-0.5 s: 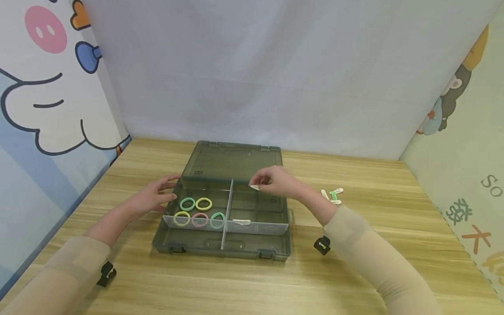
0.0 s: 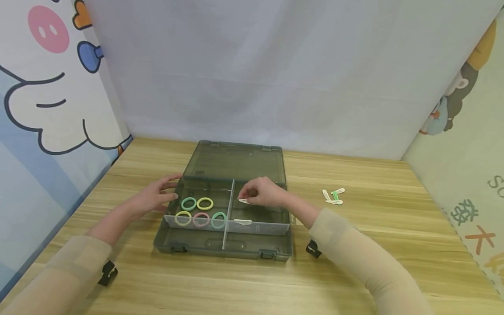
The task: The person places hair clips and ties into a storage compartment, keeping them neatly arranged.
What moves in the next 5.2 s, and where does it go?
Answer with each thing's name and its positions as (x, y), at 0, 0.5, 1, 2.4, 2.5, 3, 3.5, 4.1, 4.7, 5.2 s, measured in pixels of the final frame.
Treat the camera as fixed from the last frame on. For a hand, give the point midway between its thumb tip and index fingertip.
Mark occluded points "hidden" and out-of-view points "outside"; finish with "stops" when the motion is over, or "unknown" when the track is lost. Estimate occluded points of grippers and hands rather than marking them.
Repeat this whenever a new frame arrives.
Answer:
white snap hair clip: (246, 201) (242, 213) stops
right hand: (240, 198) (239, 207) (238, 209) (279, 195) (285, 194) (314, 193) (321, 191) (318, 192) (314, 191) (312, 190)

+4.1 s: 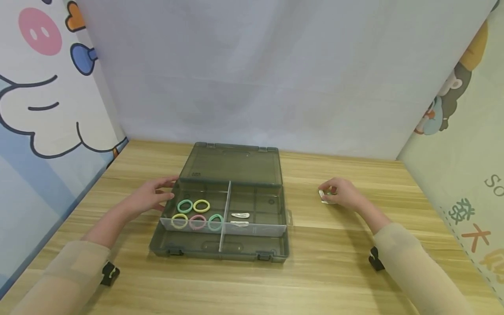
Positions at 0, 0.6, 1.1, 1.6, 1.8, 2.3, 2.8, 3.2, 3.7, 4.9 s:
white snap hair clip: (322, 194) (320, 194) (318, 192) (316, 185) (314, 181) (300, 174) (282, 175) (264, 181) (247, 191) (240, 207)
right hand: (314, 192) (310, 191) (308, 190) (307, 183) (305, 180) (293, 175) (275, 174) (258, 179) (242, 187) (234, 204)

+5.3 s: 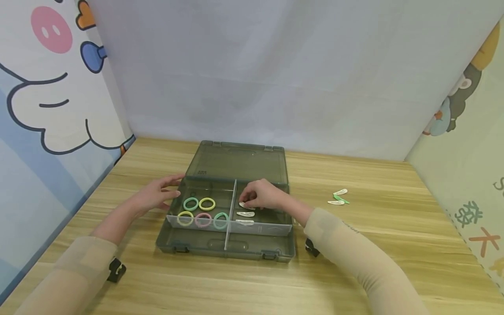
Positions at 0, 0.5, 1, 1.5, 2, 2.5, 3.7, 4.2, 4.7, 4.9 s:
white snap hair clip: (336, 203) (336, 203) (336, 203) (336, 203) (336, 203) (336, 203) (333, 202) (332, 203) (329, 200) (327, 197)
right hand: (240, 202) (244, 200) (260, 192) (282, 187) (305, 187) (321, 192) (324, 200) (323, 200) (321, 197) (319, 195)

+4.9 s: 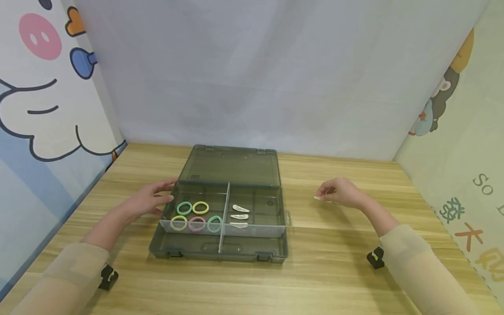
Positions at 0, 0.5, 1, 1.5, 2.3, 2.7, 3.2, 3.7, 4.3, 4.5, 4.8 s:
white snap hair clip: (319, 198) (313, 189) (302, 183) (282, 185) (263, 208) (262, 218) (263, 224) stops
right hand: (312, 196) (306, 187) (294, 182) (277, 184) (257, 205) (255, 215) (256, 220) (257, 220) (259, 212) (264, 208) (271, 203)

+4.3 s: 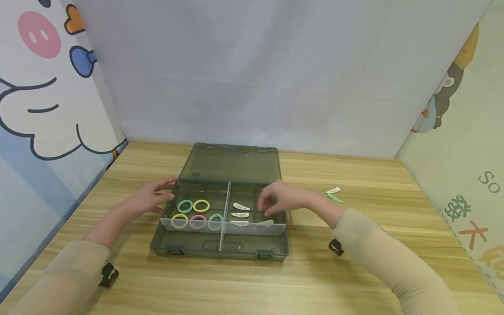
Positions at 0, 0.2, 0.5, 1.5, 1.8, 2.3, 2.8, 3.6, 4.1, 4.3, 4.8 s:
green snap hair clip: (335, 198) (335, 198) (335, 198) (335, 198) (335, 198) (335, 198) (333, 198) (331, 197) (329, 196) (327, 194) (321, 185)
right hand: (260, 210) (265, 205) (272, 201) (307, 190) (316, 189) (323, 191) (324, 194) (322, 195) (320, 195) (318, 192) (313, 184)

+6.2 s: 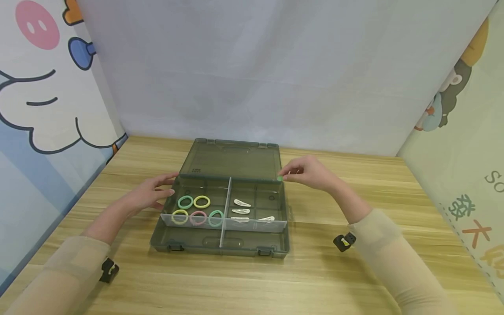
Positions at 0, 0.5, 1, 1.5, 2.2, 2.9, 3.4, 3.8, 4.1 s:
green snap hair clip: (282, 179) (269, 190) (265, 203) (265, 209) stops
right hand: (276, 177) (262, 189) (258, 199) (257, 207) (255, 208) (260, 199) (278, 190) (298, 184) (306, 181)

